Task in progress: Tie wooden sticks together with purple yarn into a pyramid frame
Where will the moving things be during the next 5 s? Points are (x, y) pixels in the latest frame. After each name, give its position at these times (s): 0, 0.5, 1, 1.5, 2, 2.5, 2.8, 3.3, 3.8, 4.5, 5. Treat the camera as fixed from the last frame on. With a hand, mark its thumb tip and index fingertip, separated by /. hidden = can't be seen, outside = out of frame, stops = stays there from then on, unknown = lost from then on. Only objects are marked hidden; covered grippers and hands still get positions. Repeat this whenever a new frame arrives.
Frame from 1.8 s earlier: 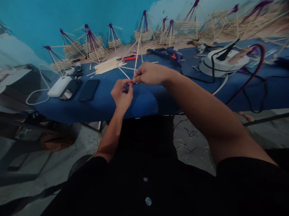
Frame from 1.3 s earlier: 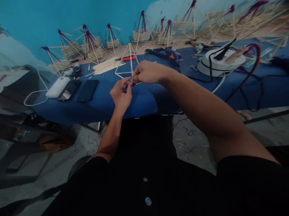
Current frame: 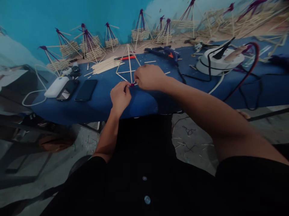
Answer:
wooden stick pyramid frame: (129, 66) (136, 65) (126, 74) (129, 80) (126, 78) (125, 81) stops
purple yarn: (132, 85) (127, 78) (118, 56) (121, 58) (127, 53) (124, 57) (124, 59) (123, 60) (124, 58) stops
left hand: (127, 86)/(131, 87) (125, 74)/(124, 78) (116, 49)/(114, 54) (119, 53)/(116, 58) (129, 54)/(124, 55) (127, 51)/(122, 48) (125, 53)/(121, 41) (124, 56)/(118, 37) (127, 53)/(118, 38) (126, 51)/(116, 42) (126, 55)/(115, 34)
right hand: (136, 82)/(135, 82) (135, 76)/(135, 79) (119, 55)/(123, 58) (125, 58)/(126, 61) (127, 59)/(131, 61) (122, 56)/(127, 53) (123, 55)/(123, 50) (124, 53)/(125, 54) (123, 49)/(126, 48) (123, 56)/(124, 57) (118, 47)/(123, 51)

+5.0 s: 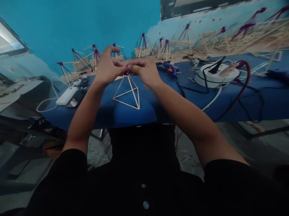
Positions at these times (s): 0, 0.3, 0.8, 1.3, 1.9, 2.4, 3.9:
left hand: (129, 70)/(120, 55) (128, 71)/(122, 54) (127, 71)/(122, 55) (127, 71)/(124, 54) (133, 71)/(126, 52) (131, 69)/(129, 55) (132, 67)/(125, 62)
right hand: (122, 64)/(126, 67) (131, 54)/(135, 60) (127, 72)/(128, 69) (127, 70)/(127, 70) (126, 69)/(132, 64) (124, 71)/(132, 67) (126, 68)/(133, 66)

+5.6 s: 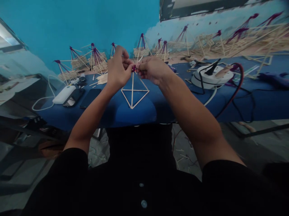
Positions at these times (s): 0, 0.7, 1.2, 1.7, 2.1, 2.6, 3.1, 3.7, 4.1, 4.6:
wooden stick pyramid frame: (134, 89) (136, 91) (136, 90) (134, 90) (134, 84) (132, 87) (133, 89) (130, 90) (127, 85) (129, 85)
purple yarn: (134, 68) (136, 70) (135, 69) (133, 70) (129, 66) (130, 67) (130, 68) (128, 70) (130, 64) (126, 64)
left hand: (137, 64)/(128, 58) (131, 70)/(132, 56) (132, 68)/(126, 53) (131, 62)/(122, 64) (128, 63)/(119, 66) (132, 66)/(122, 63) (129, 68)/(123, 58) (128, 64)/(122, 64) (128, 54)/(120, 54) (129, 66)/(122, 59)
right hand: (131, 66)/(138, 68) (132, 67)/(137, 67) (136, 67)/(138, 70) (138, 69)/(139, 72) (139, 69)/(139, 68) (129, 69)/(126, 68) (124, 66)/(128, 68) (128, 75)/(130, 72) (130, 71)/(136, 67) (126, 72)/(131, 72)

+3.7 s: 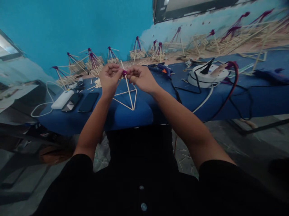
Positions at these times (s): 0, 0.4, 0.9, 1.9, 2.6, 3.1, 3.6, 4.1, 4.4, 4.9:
wooden stick pyramid frame: (127, 92) (124, 88) (125, 88) (126, 86) (136, 80) (133, 84) (134, 85) (135, 84) stops
purple yarn: (124, 73) (126, 68) (122, 68) (125, 69) (119, 92) (119, 98) (123, 100) stops
left hand: (124, 67)/(118, 67) (123, 59)/(115, 58) (124, 70)/(117, 63) (124, 69)/(116, 61) (122, 94)/(117, 90) (122, 101)/(120, 99) (124, 102)/(122, 100) stops
right hand: (125, 78)/(126, 75) (126, 74)/(131, 70) (122, 76)/(127, 76) (120, 75)/(124, 70) (119, 93)/(121, 96) (119, 98)/(119, 101) (124, 101)/(121, 99) (121, 103)/(123, 102) (120, 103)/(124, 103) (125, 102)/(123, 103)

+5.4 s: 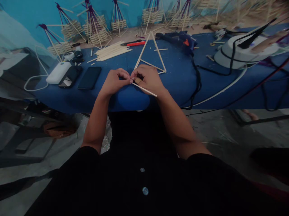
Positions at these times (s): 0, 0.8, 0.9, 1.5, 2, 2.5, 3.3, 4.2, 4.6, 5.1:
wooden stick pyramid frame: (149, 58) (149, 58) (149, 58) (150, 58) (150, 58) (150, 58) (153, 58) (156, 60) (159, 64) (157, 62)
right hand: (133, 79)/(131, 80) (133, 80)/(130, 82) (133, 80)/(130, 82) (131, 78)/(132, 80) (136, 85)/(133, 82) (136, 80)/(133, 81) (137, 75)/(136, 77) (135, 81)/(135, 82) stops

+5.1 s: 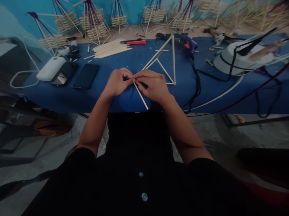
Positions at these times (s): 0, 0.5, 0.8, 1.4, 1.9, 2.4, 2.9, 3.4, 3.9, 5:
right hand: (136, 83)/(133, 86) (137, 81)/(135, 84) (136, 81)/(136, 83) (135, 81)/(136, 82) (137, 82)/(136, 82) (137, 84)/(136, 82) stops

